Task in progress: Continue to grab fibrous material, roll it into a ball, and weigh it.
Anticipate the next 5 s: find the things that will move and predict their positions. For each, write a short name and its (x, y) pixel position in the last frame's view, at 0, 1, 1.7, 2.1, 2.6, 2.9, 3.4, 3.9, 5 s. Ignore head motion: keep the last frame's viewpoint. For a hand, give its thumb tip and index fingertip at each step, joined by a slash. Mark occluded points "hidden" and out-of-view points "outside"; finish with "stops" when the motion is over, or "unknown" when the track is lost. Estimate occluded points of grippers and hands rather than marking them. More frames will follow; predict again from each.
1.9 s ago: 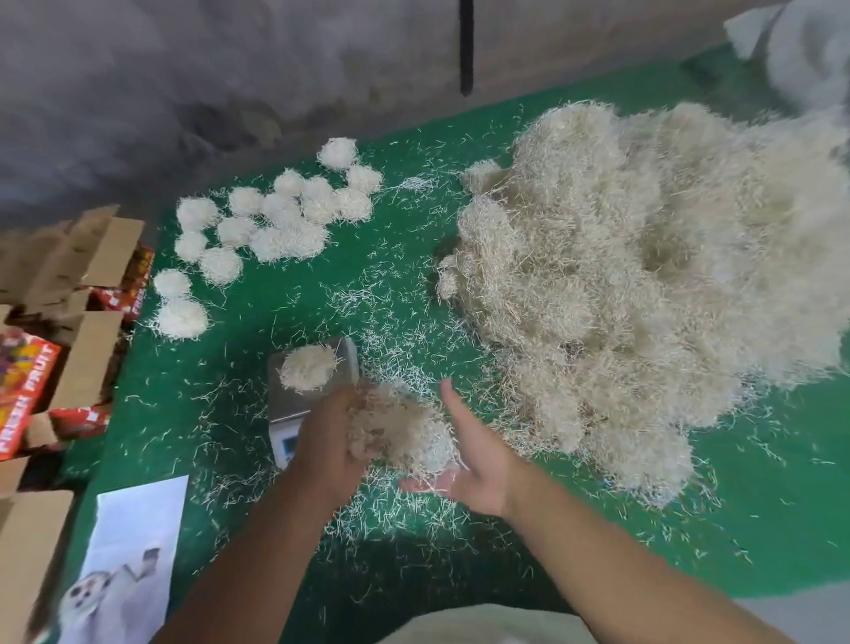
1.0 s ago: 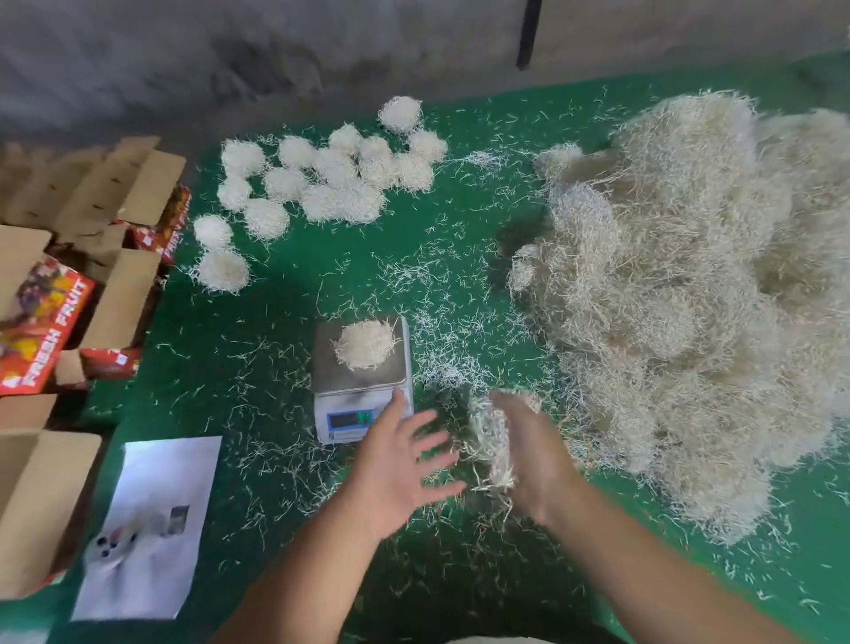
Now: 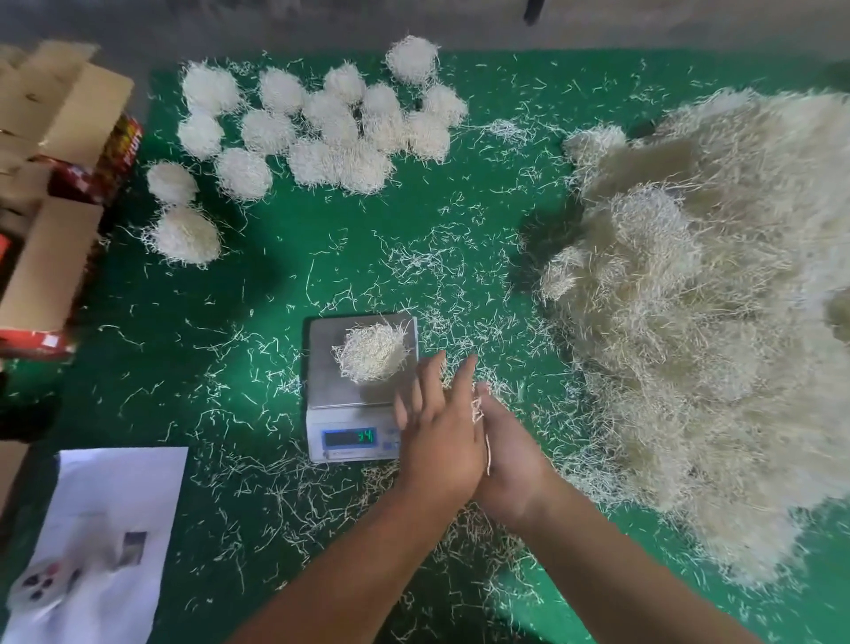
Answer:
ball of pale fibers: (373, 353) (435, 380) (411, 436) (541, 479) (550, 521) (477, 523) (491, 521) (542, 464) (352, 408)
left hand: (470, 416)/(471, 355) (431, 369)/(437, 364) (421, 456)/(412, 432) (586, 568)/(578, 457) (477, 494)/(565, 503) (448, 474)/(479, 456) (445, 482)/(456, 524) (566, 508)/(534, 456) (369, 386)/(321, 362)
right hand: (484, 381)/(439, 391) (467, 310)/(460, 280) (613, 377)/(536, 362) (578, 423)/(462, 433) (534, 437)/(538, 493) (481, 466)/(449, 486) (514, 465)/(471, 427) (527, 424)/(492, 458) (489, 418)/(483, 387)

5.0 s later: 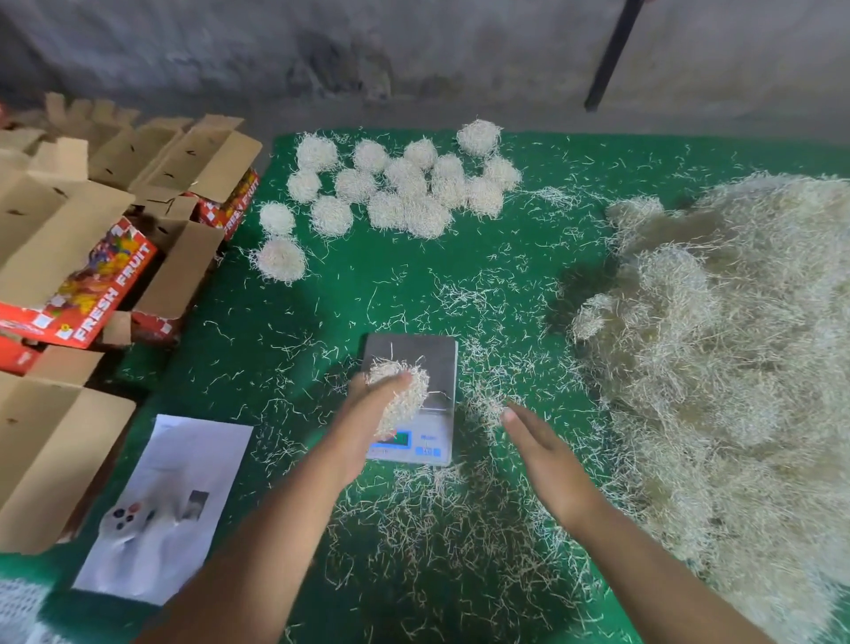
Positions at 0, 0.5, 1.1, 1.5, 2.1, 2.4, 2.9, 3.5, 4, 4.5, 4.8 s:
ball of pale fibers: (398, 392) (418, 366) (409, 370) (409, 370) (409, 370) (409, 370) (425, 374) (508, 438) (635, 491) (694, 529) (662, 502)
left hand: (416, 368)/(377, 357) (405, 388)/(409, 345) (352, 384)/(361, 371) (351, 434)/(363, 423) (349, 436)/(363, 425) (397, 414)/(358, 359) (424, 391)/(413, 357) (542, 458)/(499, 393) (656, 518)/(618, 441) (702, 517)/(650, 436) (678, 487)/(617, 413)
right hand: (509, 408)/(509, 393) (557, 453)/(558, 464) (531, 454)/(530, 460) (549, 481)/(544, 486) (551, 491)/(547, 497) (556, 500)/(552, 505) (579, 502)/(570, 511) (528, 422)/(530, 404) (687, 479)/(671, 463) (785, 521)/(772, 522) (785, 526)/(776, 527)

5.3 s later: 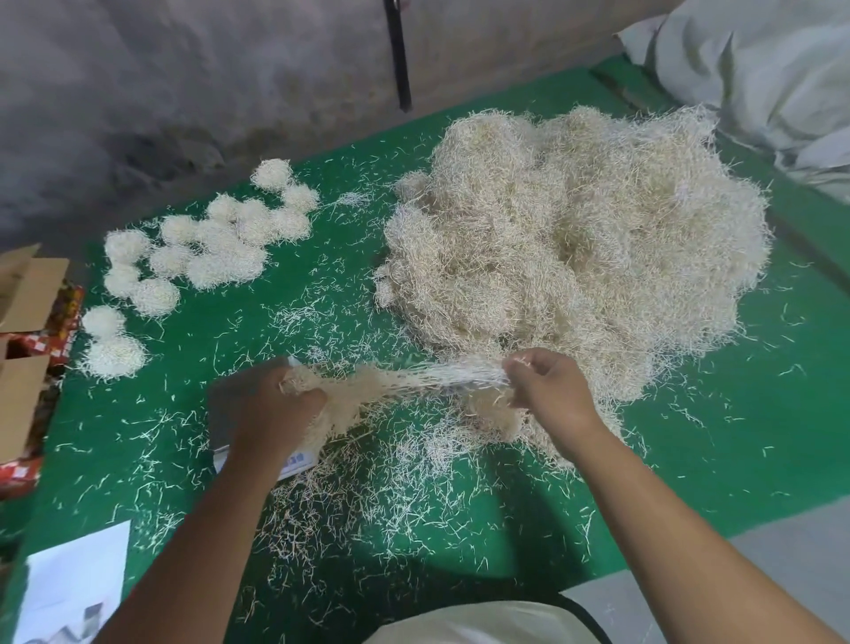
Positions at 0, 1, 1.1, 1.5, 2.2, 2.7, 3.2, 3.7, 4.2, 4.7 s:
ball of pale fibers: (332, 401) (315, 406) (334, 408) (328, 410) (210, 452) (186, 441) (227, 391) (230, 404) stops
left hand: (330, 394)/(309, 368) (316, 402)/(291, 373) (331, 405)/(311, 387) (296, 381)/(305, 366) (196, 412)/(236, 404) (161, 407)/(193, 409) (242, 395)/(227, 373) (187, 402)/(176, 390) (153, 457)/(161, 443) (169, 448)/(176, 435)
right hand: (508, 363)/(504, 370) (475, 357)/(514, 334) (406, 364)/(427, 341) (335, 369)/(280, 402) (207, 415)/(210, 436) (176, 416)/(219, 400) (311, 419)/(318, 414) (335, 436)/(347, 425) (334, 457)/(341, 439) (347, 467)/(350, 447)

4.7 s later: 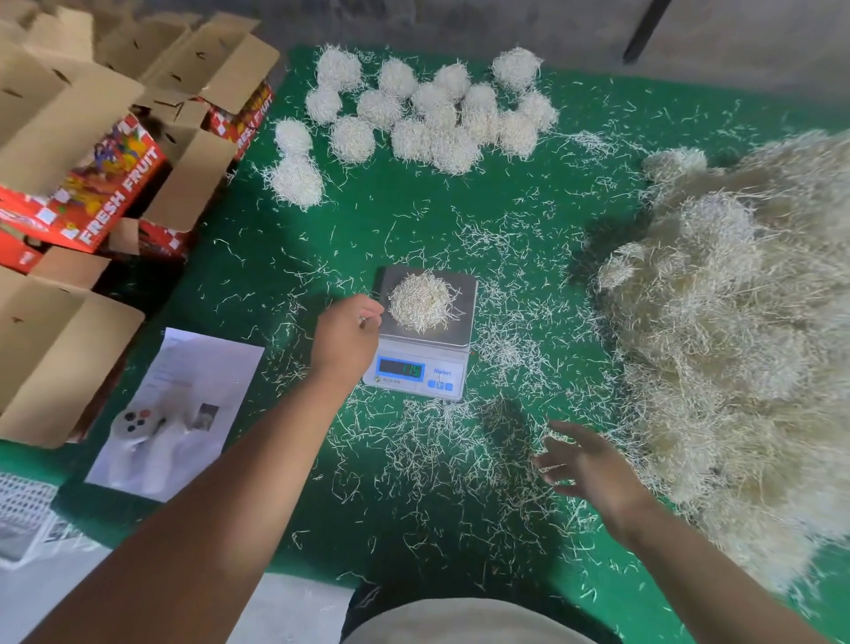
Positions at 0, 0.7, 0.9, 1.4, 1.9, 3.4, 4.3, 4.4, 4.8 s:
ball of pale fibers: (422, 303) (442, 307) (472, 316) (524, 403) (541, 423) (488, 403) (478, 372) (480, 371) (542, 388)
tuft of pale fibers: hidden hidden hidden hidden hidden (722, 421) (771, 436) (756, 441) hidden
left hand: (370, 318)/(380, 310) (442, 327)/(428, 295) (478, 336)/(462, 287) (538, 400)/(524, 381) (546, 427)/(541, 412) (504, 422)/(496, 365) (502, 413)/(474, 353) (504, 413)/(477, 355) (545, 427)/(541, 372)
right hand: (546, 445)/(546, 422) (579, 446)/(578, 431) (585, 418)/(586, 398) (579, 384)/(573, 389) (609, 410)/(626, 439) (764, 412)/(779, 432) outside (838, 434)/(846, 430) (739, 370)/(690, 343)

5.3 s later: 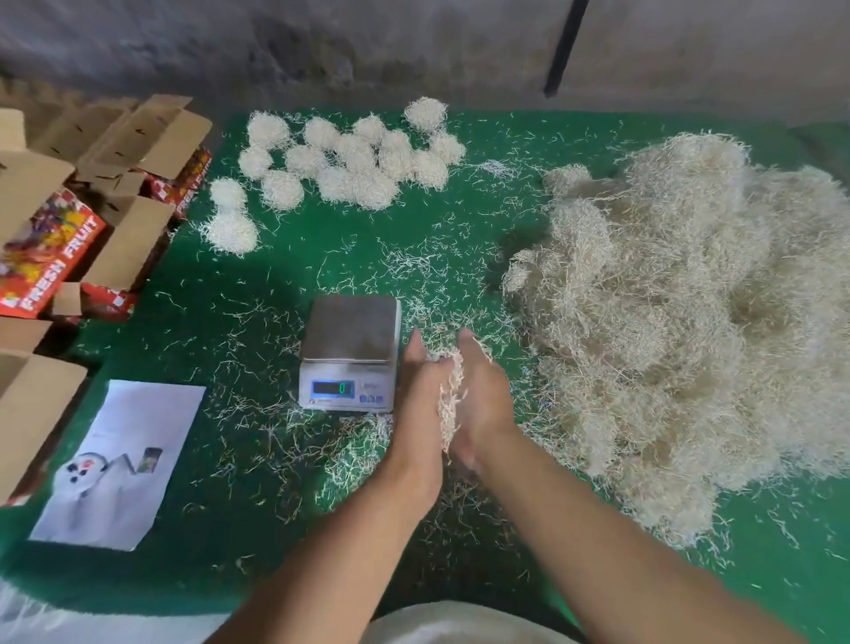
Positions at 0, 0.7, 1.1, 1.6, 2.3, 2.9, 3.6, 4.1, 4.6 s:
ball of pale fibers: (449, 396) (346, 352) (330, 327) (354, 299) (318, 320) (338, 320) (338, 337) (343, 316) (341, 317)
left hand: (450, 349)/(431, 330) (329, 308)/(364, 320) (309, 272)/(329, 279) (340, 282)/(354, 272) (309, 271)/(335, 287) (322, 312)/(338, 318) (340, 363)/(334, 319) (357, 322)/(332, 309) (279, 343)/(279, 332)
right hand: (461, 321)/(451, 346) (343, 316)/(352, 289) (327, 263)/(359, 289) (351, 271)/(328, 290) (322, 288)/(314, 281) (354, 297)/(318, 317) (376, 300)/(338, 331) (450, 374)/(438, 401) (451, 385)/(437, 411)

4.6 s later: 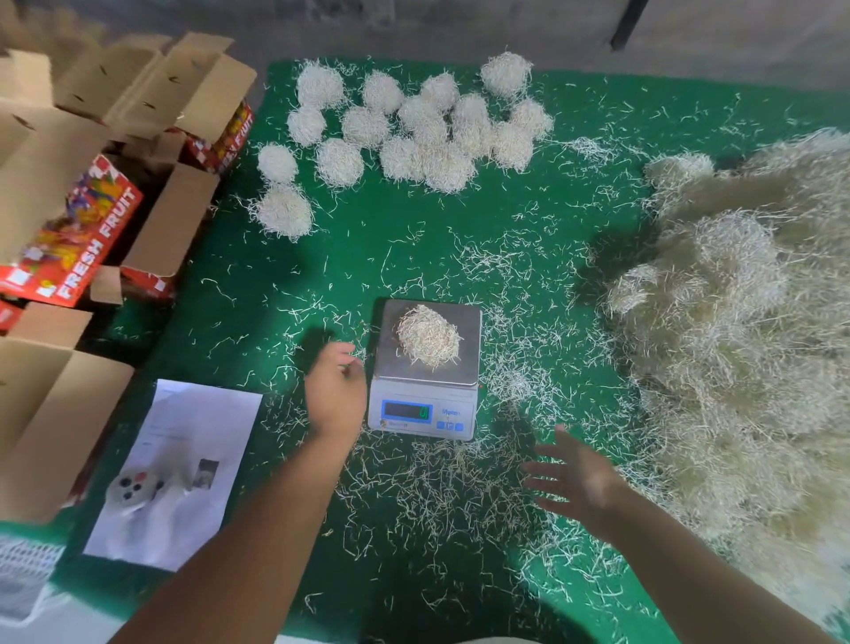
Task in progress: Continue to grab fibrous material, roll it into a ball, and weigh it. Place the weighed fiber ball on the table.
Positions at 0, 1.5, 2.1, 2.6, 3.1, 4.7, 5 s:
ball of pale fibers: (428, 337) (438, 337) (443, 424) (441, 484) (357, 437) (375, 191) (375, 191)
left hand: (356, 365)/(357, 352) (450, 353)/(433, 294) (457, 436)/(439, 398) (459, 500)/(439, 458) (362, 448)/(358, 424) unknown
right hand: (558, 431)/(534, 454) (562, 461)/(537, 483) (563, 448)/(540, 470) (540, 440)/(521, 461) (519, 460)/(508, 472) unknown

